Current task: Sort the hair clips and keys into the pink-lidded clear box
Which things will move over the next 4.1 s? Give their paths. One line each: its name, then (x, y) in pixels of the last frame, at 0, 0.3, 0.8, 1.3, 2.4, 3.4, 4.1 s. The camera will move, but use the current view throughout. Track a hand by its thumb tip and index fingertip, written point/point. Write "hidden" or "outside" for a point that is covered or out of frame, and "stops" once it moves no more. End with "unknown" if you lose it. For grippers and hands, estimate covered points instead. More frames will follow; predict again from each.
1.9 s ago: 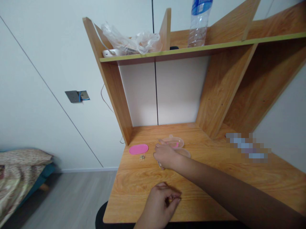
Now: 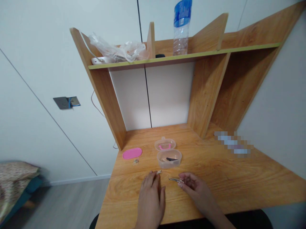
slim metal hair clip: (159, 172) (164, 184) (157, 182) (152, 175) (158, 180) (162, 179) (163, 180)
slim metal hair clip: (175, 180) (177, 184) (183, 180) (182, 175) (185, 175) (184, 178) (179, 180)
left hand: (161, 187)/(161, 175) (160, 187)/(163, 190) (158, 183)/(160, 184) (155, 180)/(156, 175) (162, 185)/(164, 188) (162, 186)/(165, 190) (162, 185)/(162, 188)
right hand: (179, 182)/(179, 179) (180, 184)/(180, 181) (179, 181)/(180, 178) (184, 177)/(178, 166) (181, 179)/(180, 184) (178, 184)/(181, 186) (177, 188)/(179, 188)

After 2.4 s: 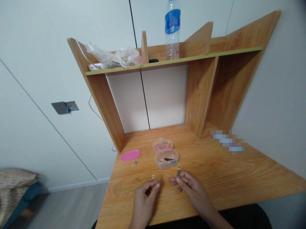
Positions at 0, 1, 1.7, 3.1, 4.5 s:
slim metal hair clip: (178, 172) (177, 175) (174, 177) stops
right hand: (177, 177)/(177, 183) (174, 182)/(178, 184) (174, 186)/(176, 187) (173, 185)/(176, 189) (173, 189)/(178, 188)

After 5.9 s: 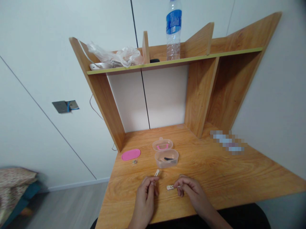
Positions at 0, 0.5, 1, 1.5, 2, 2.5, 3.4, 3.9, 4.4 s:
slim metal hair clip: (156, 174) (154, 175) (155, 176) (155, 177) (157, 179) (157, 179) (164, 190) (163, 193) (166, 195)
slim metal hair clip: (171, 187) (171, 179) (167, 185) (167, 181) (171, 177) (171, 177) (168, 190) (167, 190) (170, 193)
left hand: (154, 182)/(159, 180) (158, 183)/(159, 179) (161, 185)/(162, 183) (159, 183)/(158, 187) (160, 184)/(157, 187) (160, 184)/(157, 187) (167, 194)/(168, 197) (168, 196)/(167, 201) (169, 199)/(170, 201)
right hand: (179, 183)/(175, 189) (173, 184)/(172, 184) (171, 185)/(169, 185) (171, 185)/(170, 188) (171, 184)/(174, 179) (171, 184)/(173, 176) (170, 198)/(170, 199) (170, 197)/(170, 200) (169, 202)/(166, 193)

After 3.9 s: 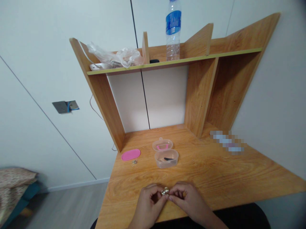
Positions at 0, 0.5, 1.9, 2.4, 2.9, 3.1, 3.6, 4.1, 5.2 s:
slim metal hair clip: (163, 193) (166, 195) hidden (161, 159) stops
slim metal hair clip: (167, 190) (170, 193) hidden (165, 158) stops
left hand: (168, 196)/(167, 201) (169, 199)/(170, 201) (167, 197)/(171, 190) (166, 198)/(171, 194) (163, 191)/(161, 175) (164, 191)/(160, 175) (164, 191)/(160, 175) stops
right hand: (169, 197)/(170, 200) (169, 202)/(166, 193) (164, 158)/(161, 153) (177, 170)/(173, 156) (176, 187)/(174, 174) stops

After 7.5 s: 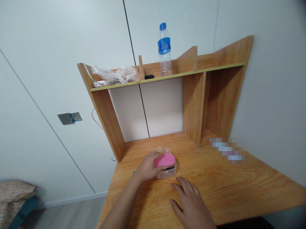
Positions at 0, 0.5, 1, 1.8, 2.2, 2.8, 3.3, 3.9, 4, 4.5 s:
pink oval lid: (164, 160) (166, 163) (167, 165) (162, 161) (161, 162) (159, 161) stops
clear plastic box with hinged top: (166, 170) (166, 170) (166, 170) (163, 166) (159, 166) stops
left hand: (166, 169)/(165, 156) (167, 172)/(166, 159) (171, 173)/(168, 157) (170, 169)/(169, 155) (166, 169)/(167, 154) (162, 170)/(158, 155) (158, 168)/(156, 156) (156, 169)/(147, 153) (156, 169)/(146, 153) (154, 169)/(148, 155)

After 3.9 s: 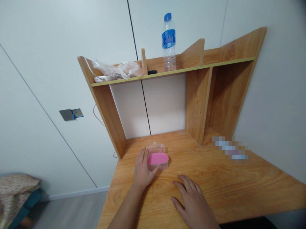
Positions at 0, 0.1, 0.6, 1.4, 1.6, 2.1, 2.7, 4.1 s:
left hand: (159, 166)/(150, 150) (158, 167)/(148, 151) (156, 166)/(150, 153) (150, 160)/(151, 155) (151, 161)/(152, 156) (150, 162)/(151, 158) (150, 160)/(151, 155) (160, 171)/(157, 154)
right hand: (176, 197)/(175, 184) (176, 197)/(175, 184) (176, 196)/(174, 184) (166, 158)/(164, 151) (166, 159)/(163, 152) (167, 159)/(163, 153) (167, 158)/(163, 152) (164, 162)/(160, 151)

